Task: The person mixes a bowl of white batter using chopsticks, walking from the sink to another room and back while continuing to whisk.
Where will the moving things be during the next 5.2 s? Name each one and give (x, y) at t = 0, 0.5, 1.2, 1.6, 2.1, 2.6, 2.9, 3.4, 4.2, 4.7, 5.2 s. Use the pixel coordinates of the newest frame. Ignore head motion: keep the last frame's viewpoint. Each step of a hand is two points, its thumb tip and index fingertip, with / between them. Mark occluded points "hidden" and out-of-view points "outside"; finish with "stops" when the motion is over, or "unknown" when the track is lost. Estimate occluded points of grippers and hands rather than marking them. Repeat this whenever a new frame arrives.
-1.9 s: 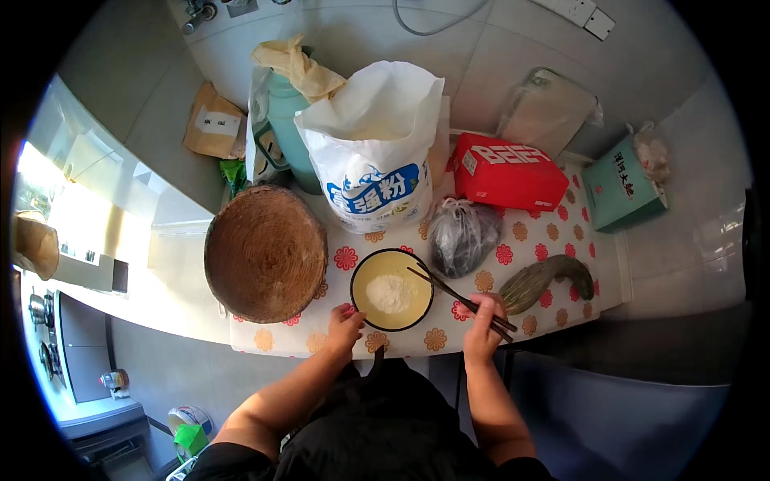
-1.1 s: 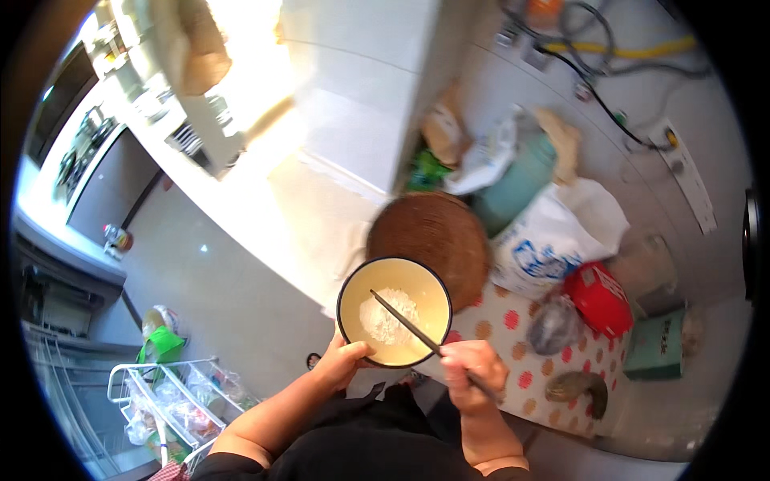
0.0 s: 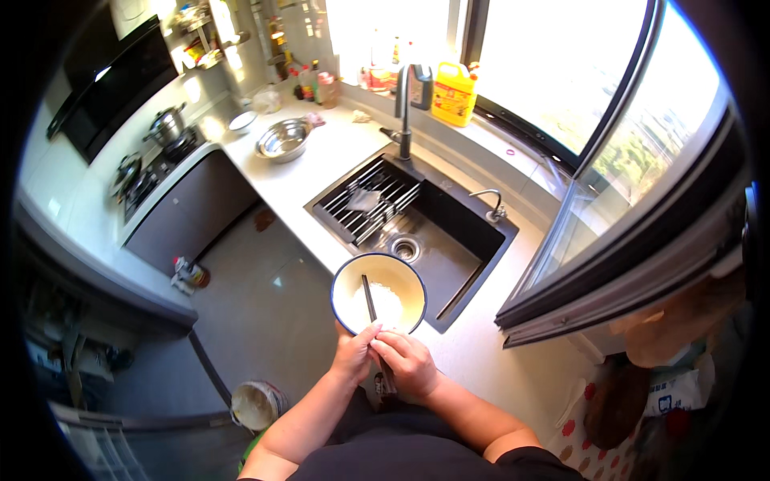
yellow enamel bowl with dark rim: (378, 296) (433, 226) (461, 211) (464, 208) (458, 200) (452, 206) (452, 209) (445, 215) (420, 201) (412, 204) (406, 207)
pair of dark chopsticks: (375, 327) (417, 247) (449, 231) (452, 231) (445, 223) (439, 230) (438, 233) (429, 240) (409, 218) (415, 223) (431, 226)
left hand: (377, 326)/(364, 307) (422, 241)/(413, 228) (454, 225)/(443, 216) (458, 224)/(447, 215) (451, 217)/(440, 208) (443, 224)/(434, 214) (442, 227)/(433, 217) (434, 234)/(427, 224) (405, 217)/(406, 212) (387, 201)/(405, 214) (381, 205)/(400, 218)
right hand: (376, 351)/(377, 342) (441, 250)/(440, 237) (503, 226)/(503, 220) (504, 227)/(502, 220) (504, 227)/(502, 219) (502, 226)/(503, 220) (503, 227)/(503, 222) (503, 224)/(512, 228) (396, 231)/(399, 222) (406, 226)/(412, 221) (431, 223)/(434, 225)

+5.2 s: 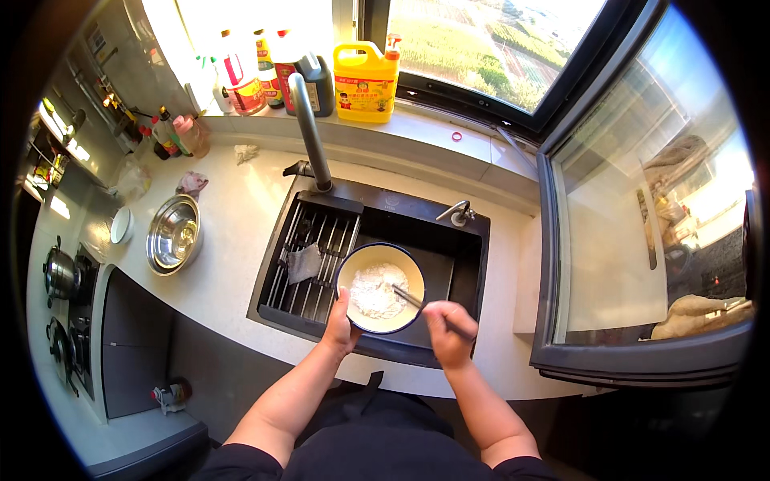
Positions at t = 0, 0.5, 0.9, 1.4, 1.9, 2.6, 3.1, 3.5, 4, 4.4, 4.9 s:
yellow enamel bowl with dark rim: (380, 287) (376, 292) (371, 295) (330, 300) (179, 321) (118, 266) (137, 237) stops
pair of dark chopsticks: (431, 313) (427, 301) (438, 301) (387, 299) (230, 303) (136, 259) (134, 252) (132, 255) stops
left hand: (342, 287)/(366, 283) (339, 291)/(361, 284) (334, 295)/(356, 287) (299, 307)/(323, 295) (179, 331)/(197, 317) (121, 282)/(135, 278) (139, 251)/(151, 250) (139, 243)/(148, 246) (127, 242)/(134, 240) (124, 238)/(129, 235) (125, 237)/(129, 232)
right hand: (430, 309)/(433, 309) (435, 286)/(430, 293) (443, 283)/(441, 291) (390, 287)/(388, 291) (225, 286)/(228, 293) (133, 257)/(136, 256) (134, 257)/(132, 252) (132, 250)/(132, 247) (130, 251)/(129, 249) stops

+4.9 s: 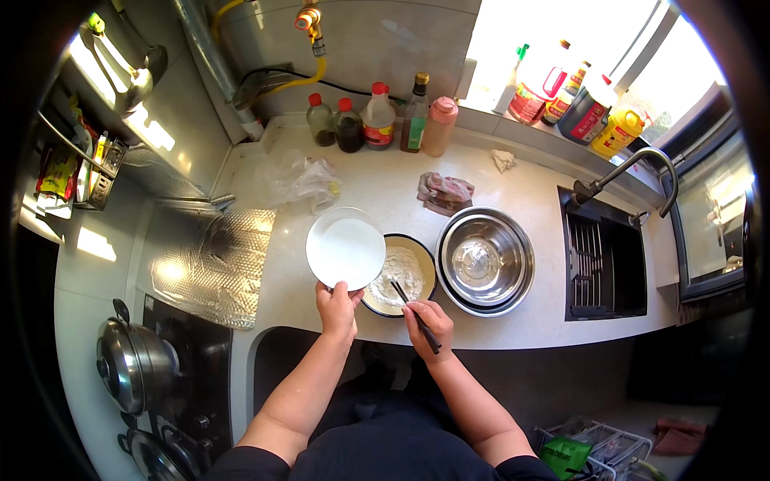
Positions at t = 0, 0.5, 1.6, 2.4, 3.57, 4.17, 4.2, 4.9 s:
yellow enamel bowl with dark rim: (398, 275) (398, 275) (398, 275) (395, 299) (502, 322) (503, 328) (501, 328) (487, 331)
pair of dark chopsticks: (416, 316) (435, 300) (447, 285) (456, 308) (577, 354) (555, 342) (551, 344) (560, 341)
small white bowl: (345, 249) (331, 243) (321, 249) stops
left hand: (343, 279)/(334, 269) (329, 274)/(333, 269) (349, 277)/(349, 283) (374, 322)/(378, 305) (485, 341)/(485, 326) (483, 346)/(481, 331) (482, 347)/(480, 330) (469, 351)/(466, 332)
right hand: (408, 308)/(411, 306) (432, 291)/(432, 291) (446, 274)/(444, 278) (449, 299)/(452, 298) (577, 342)/(576, 345) (561, 332)/(558, 333) (557, 333)/(554, 334) (563, 326)/(559, 329)

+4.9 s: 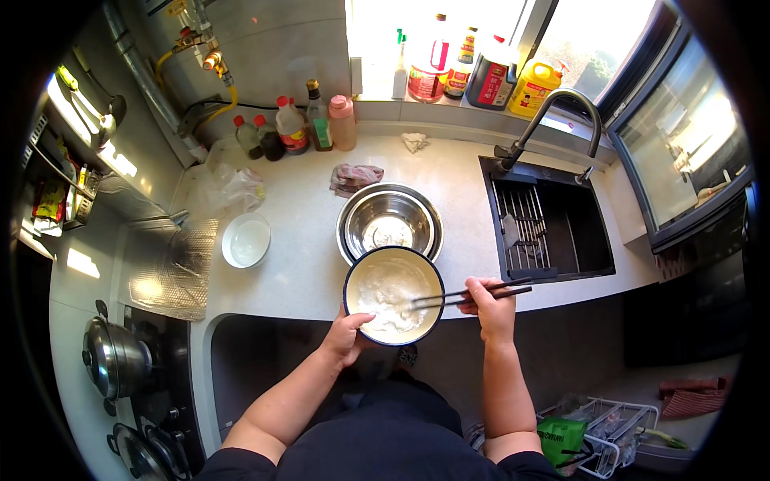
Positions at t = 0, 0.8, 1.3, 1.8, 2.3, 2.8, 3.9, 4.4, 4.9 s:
yellow enamel bowl with dark rim: (393, 296) (392, 287) (395, 289) (399, 292) (393, 288) (401, 296) (452, 288) (461, 287) (469, 271)
pair of dark chopsticks: (470, 297) (459, 296) (448, 289) (470, 281) (477, 282) (486, 276) (533, 287) (527, 299) (513, 282)
left hand: (370, 314)/(374, 299) (368, 306)/(371, 289) (370, 307)/(374, 290) (372, 309)/(375, 291) (371, 311)/(369, 286) (369, 312)/(376, 294) (423, 304)/(421, 277) (433, 292)/(429, 273) (438, 261)/(441, 260)
right hand: (470, 280)/(468, 285) (457, 281)/(456, 286) (444, 278)/(442, 279) (469, 268)/(466, 270) (473, 269)/(470, 271) (478, 265)/(479, 268) (531, 275)/(528, 279) (529, 283)/(526, 291) (517, 267)/(513, 274)

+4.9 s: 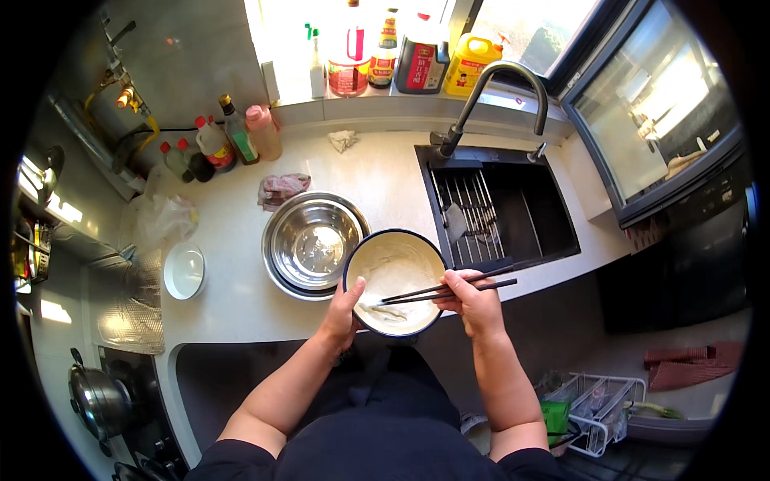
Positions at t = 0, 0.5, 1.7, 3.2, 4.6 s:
yellow enamel bowl with dark rim: (396, 283) (440, 249) (435, 254) (437, 250) (443, 258)
pair of dark chopsticks: (448, 290) (489, 228) (500, 230) (487, 234) (491, 242)
left hand: (358, 276)/(369, 270) (401, 248)/(418, 247) (397, 256)/(412, 252) (405, 255)/(406, 248) (406, 258)/(419, 252)
right hand: (450, 273)/(446, 281) (484, 218)/(482, 218) (493, 218)/(492, 223) (483, 222)/(480, 228) (484, 233)/(482, 235)

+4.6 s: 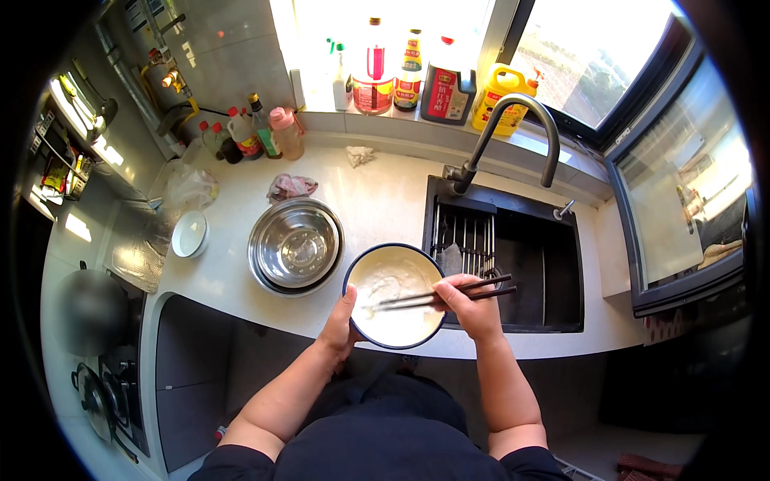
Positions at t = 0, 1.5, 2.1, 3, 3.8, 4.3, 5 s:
yellow enamel bowl with dark rim: (395, 296) (378, 280) (377, 288) (377, 297) stops
pair of dark chopsticks: (445, 295) (457, 287) (474, 281) (455, 299) (448, 305) (455, 302) (446, 306)
left hand: (349, 284)/(377, 283) (338, 288)/(356, 277) (336, 291)/(357, 282) (341, 290)/(353, 292) stops
right hand: (439, 283)/(438, 284) (446, 279)/(445, 282) (460, 272)/(456, 276) (453, 292)/(449, 294) (449, 296)/(444, 301) (455, 291)/(450, 294) (450, 292)/(445, 294)

